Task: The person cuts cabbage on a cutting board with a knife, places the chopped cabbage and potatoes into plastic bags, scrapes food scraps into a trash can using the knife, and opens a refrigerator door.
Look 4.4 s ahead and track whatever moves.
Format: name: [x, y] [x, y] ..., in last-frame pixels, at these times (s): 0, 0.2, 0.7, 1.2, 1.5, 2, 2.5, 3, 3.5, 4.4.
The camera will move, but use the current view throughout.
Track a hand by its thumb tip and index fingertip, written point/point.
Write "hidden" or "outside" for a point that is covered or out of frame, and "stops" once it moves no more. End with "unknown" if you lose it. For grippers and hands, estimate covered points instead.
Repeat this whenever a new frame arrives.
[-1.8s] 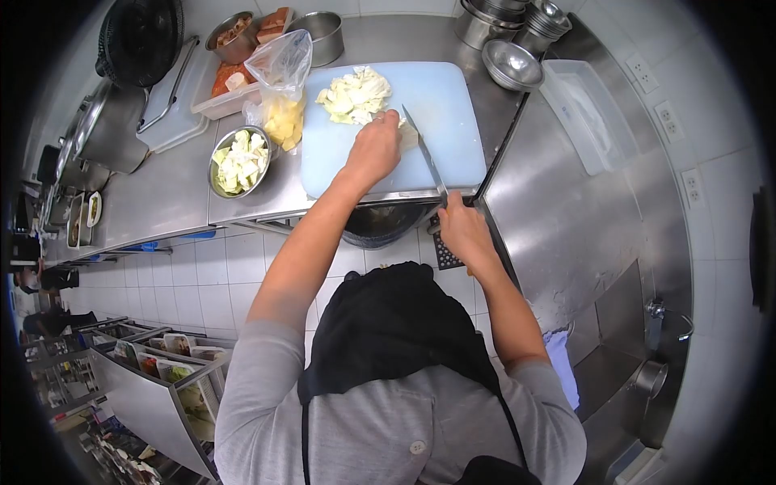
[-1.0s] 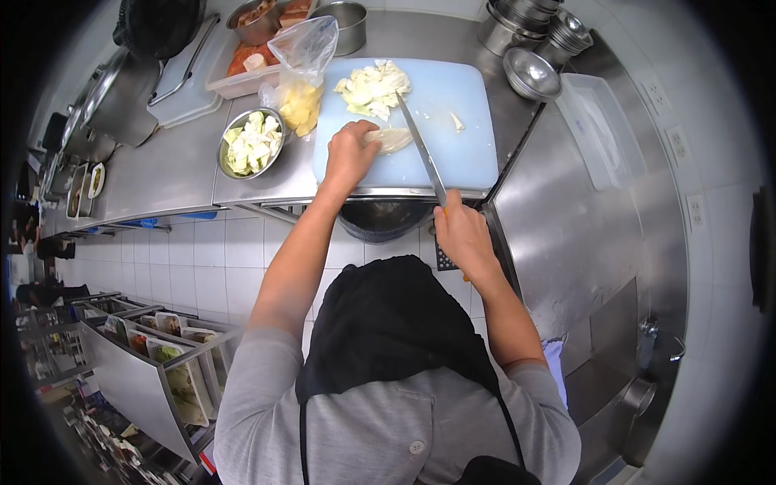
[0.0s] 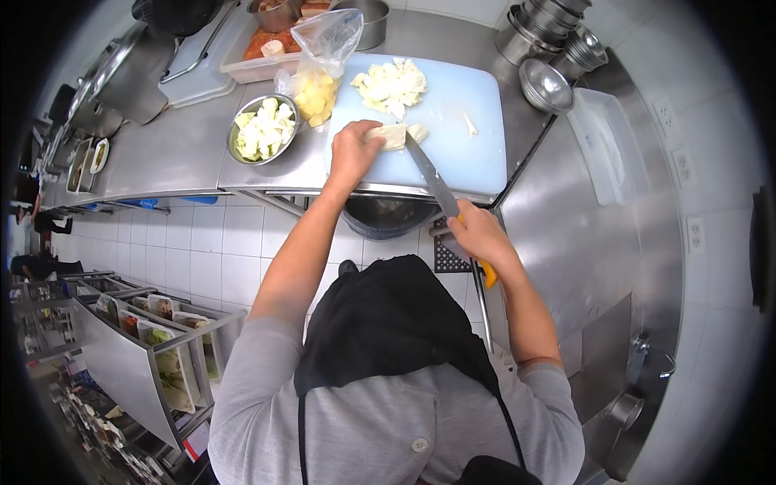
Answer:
orange-handled knife: [443, 198] [448, 184] [423, 174] [431, 193] [439, 193] [489, 130] [492, 122] stops
cabbage wedge: [394, 136] [389, 136] [390, 136] [385, 137] [387, 139] [393, 137] [383, 132] [385, 120] [389, 122] [389, 128]
left hand: [380, 139]/[378, 125] [375, 138]/[373, 121] [368, 135]/[367, 124] [362, 140]/[357, 131] [358, 144]/[351, 138] [373, 151]/[370, 130] [360, 121]/[354, 116] [368, 113]/[357, 107] [364, 113]/[355, 105] [345, 115]/[340, 89]
right hand: [453, 219]/[462, 218] [455, 214]/[464, 211] [437, 211]/[448, 207] [448, 216]/[453, 212] [459, 222]/[468, 219] [496, 158]/[503, 151] [406, 144]/[419, 116] [393, 119]/[411, 108] [409, 114]/[421, 101] [470, 139]/[465, 133]

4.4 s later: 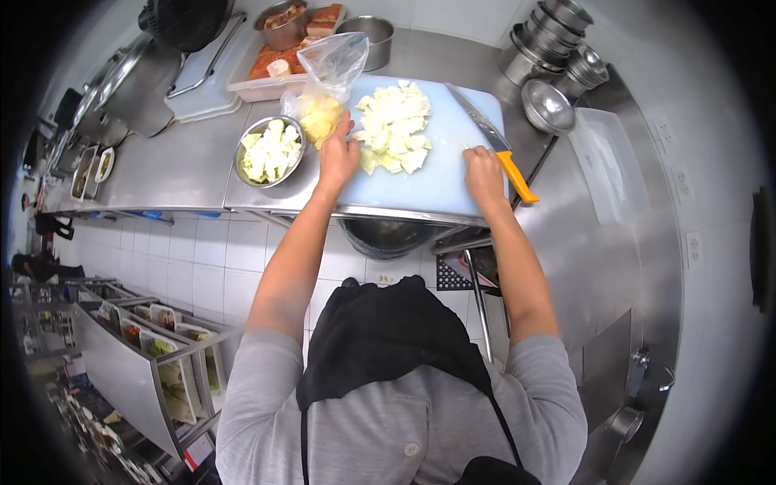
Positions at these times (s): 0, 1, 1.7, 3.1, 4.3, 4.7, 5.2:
cabbage wedge: [395, 152] [395, 152] [395, 149] [412, 142] hidden hidden hidden
pile of chopped cabbage: [394, 121] [394, 121] [389, 118] [395, 107] [379, 114] stops
small cabbage scrap: [468, 149] [422, 253] hidden hidden hidden hidden hidden
shallow steel bowl: [269, 152] [269, 152] [269, 152] [269, 152] [268, 149] [262, 158] [228, 143]
clear plastic zip bag: hidden hidden hidden hidden [275, 104] [279, 108] [256, 105]
left hand: [351, 139]/[346, 114] [351, 177]/[347, 159] [379, 140]/[374, 131] [417, 115]/[419, 114] [239, 159]/[228, 144] [242, 181]/[234, 172] [228, 176]/[229, 178]
right hand: [473, 164]/[469, 158] [429, 258]/[427, 248] [412, 161]/[412, 140] [440, 128]/[441, 123] [347, 132]/[351, 131] [292, 105]/[296, 102] [282, 70]/[287, 66]

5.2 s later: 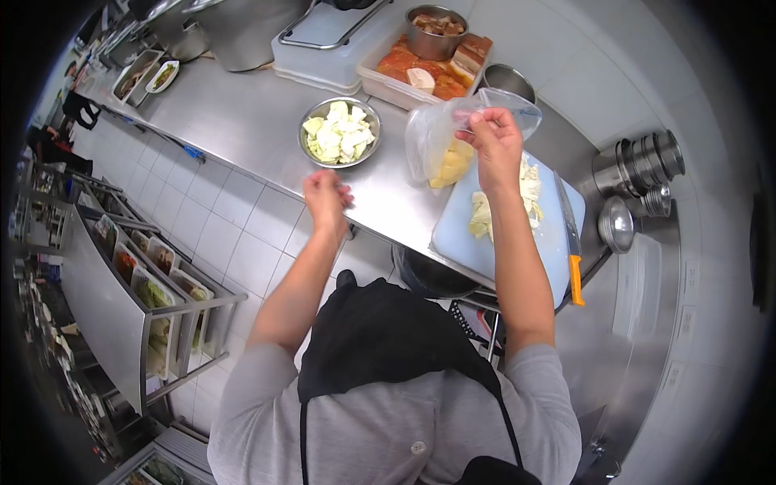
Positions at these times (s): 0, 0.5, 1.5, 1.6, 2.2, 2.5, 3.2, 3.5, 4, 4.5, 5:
pile of chopped cabbage: [515, 198] [515, 198] [515, 198] [515, 198] [515, 195] [515, 189] [535, 198] [528, 195] [517, 178] stops
clear plastic zip bag: [436, 137] [398, 186] [393, 208] [395, 203] [423, 179] [450, 188] [456, 207] [444, 203] [412, 187] [419, 187] [406, 187]
left hand: [331, 171]/[326, 170] [384, 190]/[375, 167] [370, 197]/[368, 185] [368, 191]/[368, 177] [398, 189]/[391, 171] [418, 196]/[431, 161] [446, 208]/[451, 174] [431, 201]/[437, 161] [410, 205]/[417, 159] [431, 192]/[416, 154] [413, 189]/[385, 153]
right hand: [473, 113]/[477, 111] [467, 179]/[477, 162] [421, 196]/[417, 176] [428, 193]/[425, 172] [481, 211]/[525, 194] [491, 206]/[508, 187] [559, 211]/[566, 195] [540, 207]/[543, 185] [423, 185]/[417, 173] [420, 157]/[418, 158] [417, 178]/[420, 163]

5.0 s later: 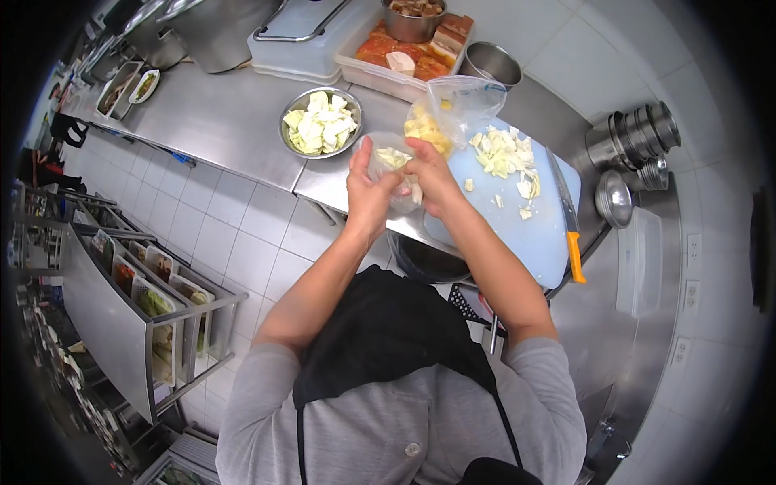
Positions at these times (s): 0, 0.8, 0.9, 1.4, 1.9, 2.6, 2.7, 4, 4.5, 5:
pile of chopped cabbage: [504, 154] [504, 154] [504, 154] [504, 154] [510, 156] [507, 159] [507, 158] [386, 161] [409, 165] [409, 165]
clear plastic zip bag: [390, 172] [381, 171] [380, 173] [383, 175] [394, 172] [409, 164] [410, 164] [386, 163] [402, 160] [401, 164]
left hand: [397, 173]/[367, 140] [394, 185]/[344, 153] [382, 188]/[339, 157] [385, 186]/[354, 147] [382, 179]/[355, 132] [392, 177]/[380, 139] [396, 174]/[382, 139] [376, 180]/[357, 129] [412, 182]/[399, 144] [406, 174]/[383, 138]
right hand: [401, 162]/[404, 147] [394, 197]/[378, 173] [398, 188]/[385, 172] [403, 179]/[406, 168] [490, 159]/[505, 148] [486, 158]/[499, 144] [490, 159]/[499, 143] [379, 179]/[383, 141] [447, 125]/[437, 115] [533, 148]/[531, 140]

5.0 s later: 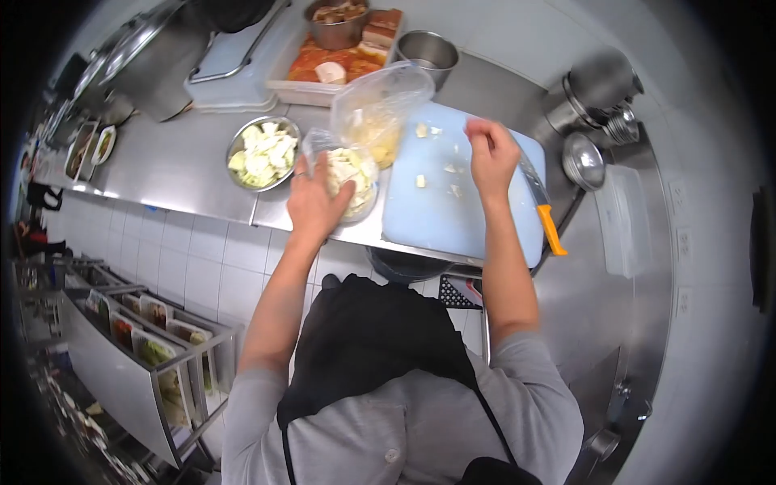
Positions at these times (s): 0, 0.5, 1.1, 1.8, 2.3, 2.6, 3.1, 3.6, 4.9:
clear plastic zip bag: [343, 177] [345, 176] [342, 177] [340, 177] [341, 177] [340, 179] [340, 178] [342, 176] [321, 185]
left hand: [349, 186]/[320, 155] [350, 183]/[327, 146] [345, 195]/[323, 162] [331, 200]/[307, 169] [336, 203]/[312, 171] [327, 209]/[301, 178] [326, 207]/[300, 177] [330, 203]/[309, 173] [258, 188]/[238, 193]
right hand: [474, 131]/[471, 122] [424, 142]/[431, 124] [409, 157]/[403, 141] [417, 176]/[418, 148] [403, 168]/[423, 141] [451, 158]/[449, 146] [441, 167]/[441, 162] [455, 170]/[444, 156] [315, 167]/[311, 153]

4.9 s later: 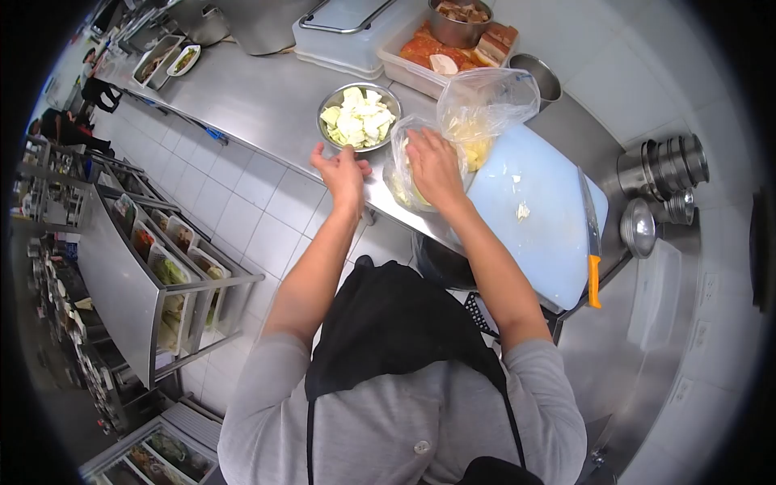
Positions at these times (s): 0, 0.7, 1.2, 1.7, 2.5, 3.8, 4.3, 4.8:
shallow steel bowl: [360, 116] [412, 147] [484, 198] [457, 173] [449, 155] [441, 133] [550, 147] [573, 194]
clear plastic zip bag: [412, 166] [412, 166] [420, 158] [413, 155] [403, 164] [402, 152] [419, 147] [420, 150]
left hand: [348, 147]/[324, 145] [374, 165]/[373, 153] [410, 168]/[386, 159] [411, 174]/[404, 158] [415, 180]/[405, 175] [403, 158]/[392, 139] [375, 147]/[378, 137] [390, 173]/[368, 136]
right hand: [413, 147]/[412, 133] [461, 158]/[460, 141] [518, 178]/[509, 168] [470, 132]/[437, 110] [456, 109]/[439, 101] [438, 83]/[436, 79] [603, 145]/[609, 126] [585, 196]/[606, 185]

